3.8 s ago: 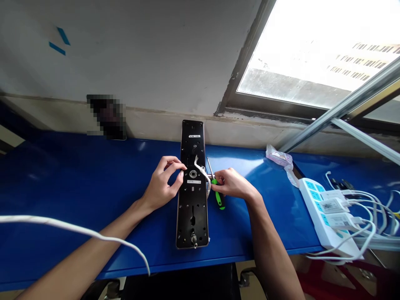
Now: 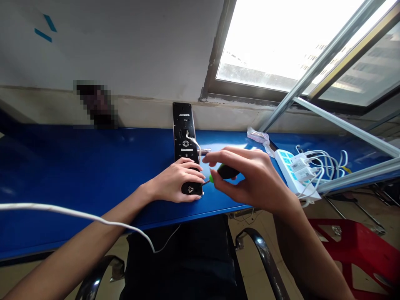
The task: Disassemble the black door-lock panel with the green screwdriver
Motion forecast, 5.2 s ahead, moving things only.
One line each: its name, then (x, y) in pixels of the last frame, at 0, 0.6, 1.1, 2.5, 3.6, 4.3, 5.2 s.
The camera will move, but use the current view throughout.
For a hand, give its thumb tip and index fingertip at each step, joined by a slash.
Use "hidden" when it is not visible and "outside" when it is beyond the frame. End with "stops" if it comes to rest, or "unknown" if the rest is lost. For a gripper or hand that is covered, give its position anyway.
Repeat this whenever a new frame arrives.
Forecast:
green and black screwdriver: (218, 176) (217, 175) (220, 173) (220, 173) (242, 152) (257, 152) (197, 169)
small black screw: hidden hidden hidden (209, 188) (218, 166) (223, 169) hidden
left hand: (201, 197)/(206, 189) (201, 197)/(206, 188) (201, 197)/(205, 189) (200, 196)/(207, 188) (213, 173)/(210, 176) (220, 169)/(222, 171) (170, 179)/(184, 184)
right hand: (216, 176)/(205, 167) (213, 176)/(208, 168) (219, 178)/(218, 169) (223, 178)/(213, 164) (243, 155)/(245, 143) (256, 156)/(259, 144) (197, 173)/(194, 158)

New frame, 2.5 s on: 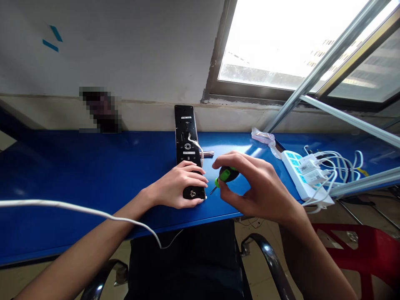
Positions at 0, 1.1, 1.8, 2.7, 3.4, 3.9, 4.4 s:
green and black screwdriver: (222, 178) (245, 155) (261, 155) (197, 174) (186, 182) stops
small black screw: (210, 194) (221, 169) (228, 171) hidden hidden hidden hidden
left hand: (203, 201)/(209, 192) (216, 177)/(213, 180) (223, 172)/(225, 174) (172, 183)/(185, 188) (170, 191)/(184, 195) (173, 194)/(184, 191) (171, 192)/(184, 191)
right hand: (225, 183)/(214, 170) (246, 159)/(248, 146) (261, 159)/(264, 147) (198, 178)/(194, 163) (188, 188)/(175, 178) (190, 190)/(169, 181) (190, 187)/(170, 173)

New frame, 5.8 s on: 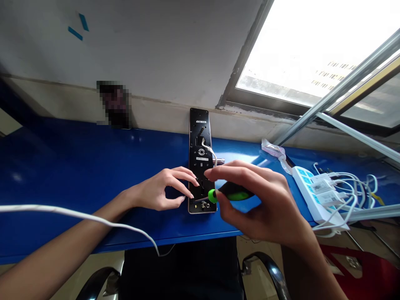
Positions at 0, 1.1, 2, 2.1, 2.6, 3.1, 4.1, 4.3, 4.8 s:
green and black screwdriver: (219, 194) (229, 189) (277, 166) (281, 166) (284, 164) (293, 165) (212, 146) (212, 151) (213, 153)
small black screw: hidden (197, 198) hidden hidden hidden (240, 178) hidden hidden hidden
left hand: (184, 198)/(198, 201) (186, 202)/(199, 200) (233, 174)/(230, 180) (233, 176)/(231, 180) (233, 177)/(234, 180) (236, 175)/(239, 180) (184, 182)/(195, 176) (189, 185)/(196, 174) (194, 187)/(197, 166)
right hand: (220, 199)/(206, 179) (233, 193)/(229, 167) (277, 169)/(268, 149) (280, 169)/(272, 150) (283, 167)/(275, 149) (291, 168)/(287, 148) (208, 146)/(205, 133) (202, 155)/(208, 144) (212, 157)/(203, 147)

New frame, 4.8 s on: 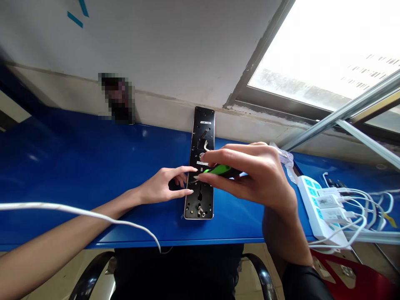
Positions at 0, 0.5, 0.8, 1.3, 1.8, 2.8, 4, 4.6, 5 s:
left hand: (192, 193)/(197, 170) (192, 192)/(197, 169) (191, 192)/(197, 170) (191, 193)/(197, 171) (191, 193)/(199, 173) (187, 196)/(198, 178) (184, 194)/(198, 177) (180, 187)/(196, 175) (180, 189)/(197, 174)
right hand: (211, 175)/(202, 164) (211, 170)/(197, 158) (215, 172)/(201, 157) (211, 170)/(204, 159) (208, 173)/(206, 167) (210, 175)/(200, 158) (217, 170)/(204, 161) (215, 171)/(206, 162) (214, 176)/(200, 160)

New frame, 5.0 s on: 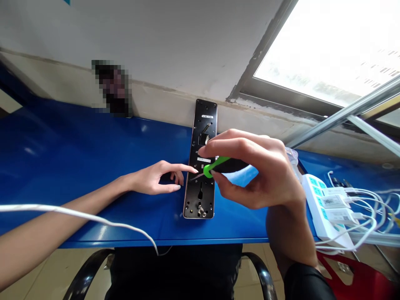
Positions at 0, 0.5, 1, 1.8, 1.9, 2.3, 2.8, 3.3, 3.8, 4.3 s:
left hand: (179, 186)/(197, 170) (179, 188)/(198, 172) (178, 189)/(197, 173) (174, 183)/(194, 170) (174, 182)/(194, 169) (174, 182)/(193, 170) (174, 181)/(193, 169) (175, 182)/(194, 169) (175, 183)/(193, 169) (179, 176)/(193, 172)
right hand: (217, 175)/(202, 155) (220, 168)/(206, 153) (215, 165)/(206, 157) (218, 170)/(203, 147) (214, 170)/(204, 151) (217, 167)/(200, 148) (217, 170)/(200, 150) (214, 172)/(205, 156) (218, 170)/(206, 147) (219, 168)/(206, 137)

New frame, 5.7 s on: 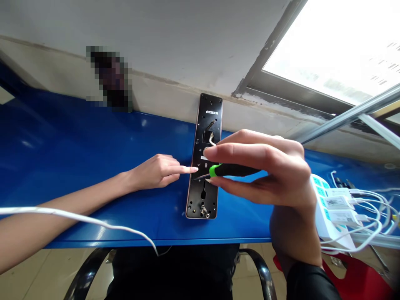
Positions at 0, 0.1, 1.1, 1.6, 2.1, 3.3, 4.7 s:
green and black screwdriver: (222, 171) (223, 170) (227, 166) (255, 159) (314, 154) (322, 168) (295, 152)
small black screw: hidden hidden hidden hidden (267, 181) (270, 182) (290, 180)
left hand: (180, 174)/(195, 172) (180, 174)/(195, 172) (179, 173)/(195, 171) (189, 171)/(199, 171) (238, 179)/(232, 182) (237, 177)/(239, 182) (208, 158)/(218, 156)
right hand: (225, 175)/(206, 160) (226, 174)/(207, 158) (229, 174)/(204, 146) (257, 166)/(253, 130) (313, 152)/(301, 130) (320, 164)/(303, 142) (290, 152)/(291, 123)

